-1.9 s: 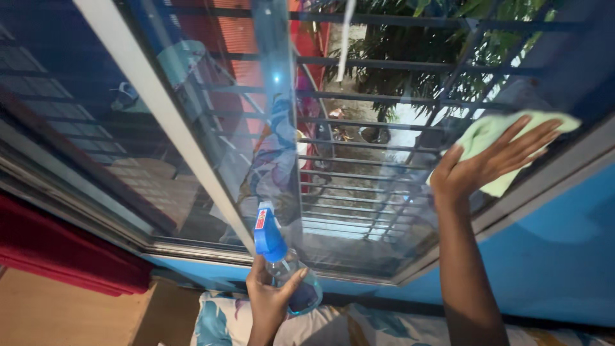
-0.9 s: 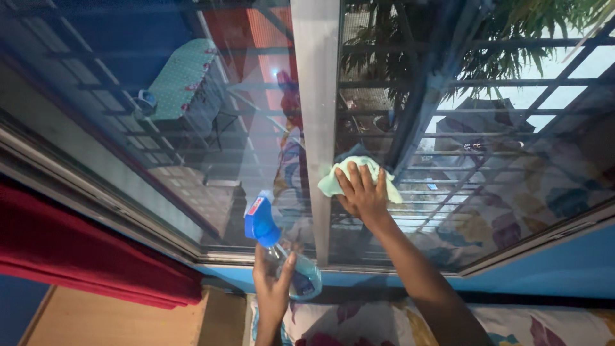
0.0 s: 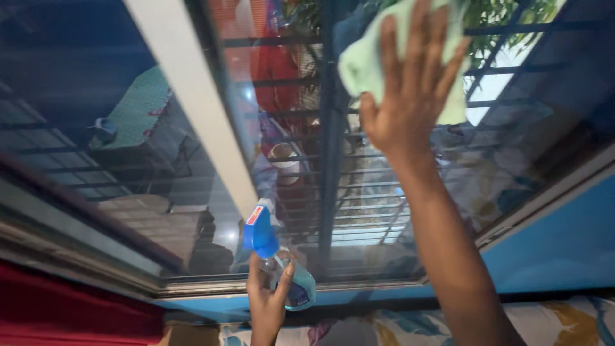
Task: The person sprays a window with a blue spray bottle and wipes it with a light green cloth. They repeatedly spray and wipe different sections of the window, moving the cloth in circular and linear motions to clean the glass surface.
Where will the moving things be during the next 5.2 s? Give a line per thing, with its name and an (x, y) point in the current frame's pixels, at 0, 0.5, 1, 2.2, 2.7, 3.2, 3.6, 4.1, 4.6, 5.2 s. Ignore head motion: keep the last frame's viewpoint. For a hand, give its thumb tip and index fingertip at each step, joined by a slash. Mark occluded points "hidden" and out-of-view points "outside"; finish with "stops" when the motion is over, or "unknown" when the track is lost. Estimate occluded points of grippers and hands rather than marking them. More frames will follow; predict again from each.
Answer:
light green cloth: (406, 60) outside outside outside (303, 79) (294, 199) (301, 175) (472, 33) (356, 214) (452, 72)
blue spray bottle: (277, 260) (329, 259) (368, 256) (268, 280) (243, 283) (240, 278) (252, 286) (290, 284) (330, 288) (361, 280)
left hand: (292, 268)/(276, 247) (344, 266)/(325, 244) (387, 265)/(365, 246) (286, 281)/(265, 267) (259, 285)/(240, 266) (259, 286)/(239, 268) (271, 290)/(253, 276) (310, 288)/(288, 268) (348, 292)/(321, 274) (380, 289)/(354, 269)
right hand: (363, 81)/(388, 21) (574, 90)/outside (595, 103)/outside outside (271, 103)/(285, 50) (281, 215)/(271, 197) (294, 192)/(272, 179) (422, 27)/outside (343, 201)/(328, 182) (422, 105)/(420, 64)

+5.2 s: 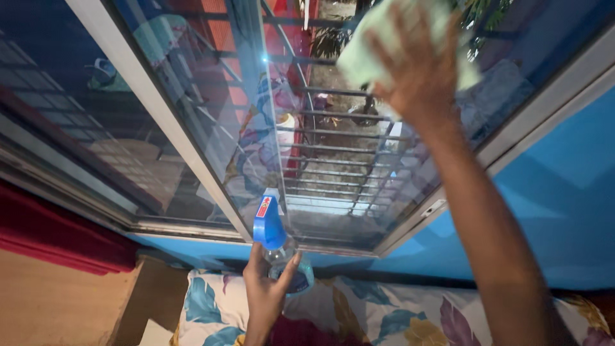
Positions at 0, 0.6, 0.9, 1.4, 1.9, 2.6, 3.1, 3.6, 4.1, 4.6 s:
light green cloth: (404, 50) (363, 151) (364, 170) (535, 45) (443, 129) (497, 3) (457, 146) (521, 101) outside (446, 186)
blue spray bottle: (281, 248) (276, 258) (271, 264) (314, 255) (342, 256) (358, 259) (352, 250) (339, 239) (363, 237) (373, 248)
left hand: (297, 258)/(278, 237) (294, 266)/(277, 244) (290, 270)/(270, 247) (331, 264)/(315, 243) (361, 266)/(342, 245) (378, 268)/(355, 248) (370, 259)/(348, 237) (356, 252)/(337, 227) (380, 252)/(364, 226) (389, 258)/(370, 235)
right hand: (371, 82)/(371, 37) (354, 164)/(334, 144) (375, 172)/(344, 169) (486, 82)/(500, 31) (416, 150)/(414, 123) (448, 50)/outside (425, 151)/(460, 127) (481, 111)/(531, 75) (567, 40)/outside (424, 193)/(445, 173)

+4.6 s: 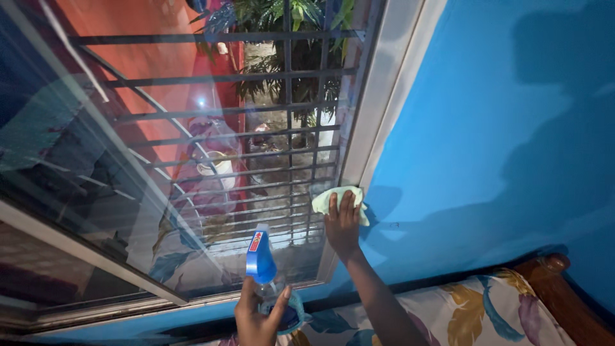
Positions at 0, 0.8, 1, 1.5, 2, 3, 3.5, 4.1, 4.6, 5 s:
light green cloth: (340, 204) (412, 36) (388, 79) (329, 209) (372, 99) (246, 42) outside (102, 211) (117, 132) (261, 105)
blue spray bottle: (271, 284) (244, 284) (245, 285) (253, 288) (240, 285) (164, 300) (113, 323) (113, 323) (136, 317) (181, 305)
left hand: (287, 289)/(268, 271) (262, 292)/(242, 275) (264, 292)/(245, 273) (270, 295)/(247, 272) (256, 291)/(237, 275) (182, 306)/(155, 286) (134, 326)/(110, 309) (132, 327)/(108, 308) (155, 321)/(136, 303) (198, 312)/(180, 297)
right hand: (325, 214)/(335, 193) (381, 17)/outside (360, 95)/(386, 58) (318, 220)/(325, 199) (347, 109)/(371, 75) (207, 37)/outside outside (93, 226)/(55, 210) (102, 162)/(65, 130) (238, 115)/(252, 76)

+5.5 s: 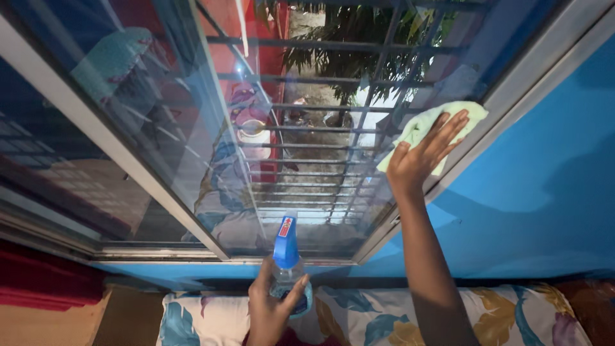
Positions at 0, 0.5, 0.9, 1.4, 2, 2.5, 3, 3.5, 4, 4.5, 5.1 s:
light green cloth: (432, 136) (449, 77) (370, 30) (116, 3) outside (151, 143) (232, 84) (395, 100) (434, 120) (437, 37) (189, 11)
blue spray bottle: (290, 268) (252, 275) (210, 277) (116, 282) (74, 276) (119, 273) (175, 271) (227, 270) (230, 272) (198, 267) (125, 269)
left hand: (304, 279)/(286, 258) (268, 283)/(248, 265) (225, 287)/(204, 266) (135, 288)/(115, 270) (90, 284)/(74, 267) (137, 281)/(120, 261) (190, 279)/(175, 261) (240, 281)/(226, 262) (244, 284)/(229, 260) (212, 277)/(196, 259) (141, 277)/(128, 261)
right hand: (410, 135)/(448, 111) (414, 82)/(466, 58) (340, 10)/outside (103, 27)/outside (35, 28)/outside (151, 163)/(111, 138) (214, 108)/(204, 63) (366, 107)/(424, 71) (412, 115)/(466, 100) (441, 23)/outside outside

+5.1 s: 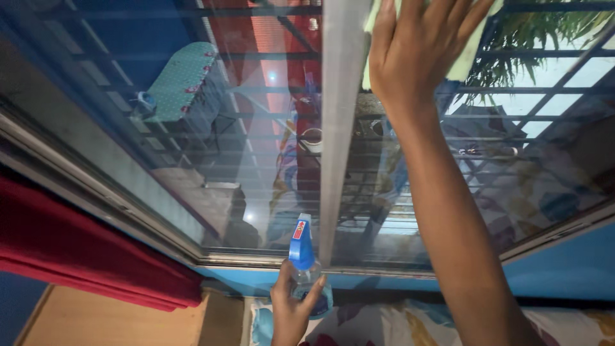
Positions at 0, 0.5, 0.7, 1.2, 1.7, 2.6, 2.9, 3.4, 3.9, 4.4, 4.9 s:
light green cloth: (430, 29) (380, 153) (374, 168) (375, 123) (595, 77) outside outside (597, 29) (442, 117) (364, 162) (332, 3)
blue spray bottle: (307, 269) (281, 266) (283, 263) (312, 273) (370, 281) (380, 286) (370, 285) (341, 279) (293, 279) (278, 278) (280, 287)
left hand: (322, 278)/(307, 262) (297, 276)/(282, 253) (299, 276)/(284, 254) (328, 286)/(314, 266) (387, 295)/(369, 275) (397, 300)/(379, 281) (387, 297)/(367, 274) (357, 291)/(342, 273) (311, 289)/(296, 273) (296, 289)/(278, 268) (297, 294)/(275, 271)
right hand: (385, 5)/outside (356, 163)/(373, 141) (352, 177)/(365, 158) (349, 141)/(351, 112) (534, 89)/(608, 30) outside outside outside unknown

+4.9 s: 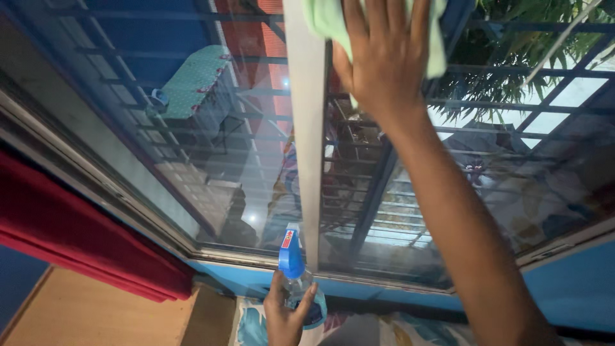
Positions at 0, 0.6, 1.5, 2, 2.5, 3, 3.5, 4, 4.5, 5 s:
light green cloth: (377, 27) (539, 32) outside (604, 158) (421, 120) (346, 155) (454, 172) (584, 194) (587, 177) (382, 112)
blue spray bottle: (299, 279) (351, 280) (392, 288) (362, 285) (297, 272) (272, 266) (319, 267) (371, 278) (358, 289) (283, 273)
left hand: (314, 286)/(294, 264) (369, 291)/(346, 269) (410, 301)/(384, 276) (379, 297)/(358, 274) (311, 283)/(295, 263) (287, 275)/(273, 254) (335, 280)/(321, 260) (387, 290)/(371, 269) (374, 299)/(354, 277) (299, 280)/(280, 261)
right hand: (344, 53)/outside (491, 32)/outside outside (561, 156)/outside (388, 128)/(421, 96) (322, 163)/(339, 141) (422, 178)/(451, 154) (551, 193)/outside (551, 171)/(614, 156) (354, 124)/(379, 91)

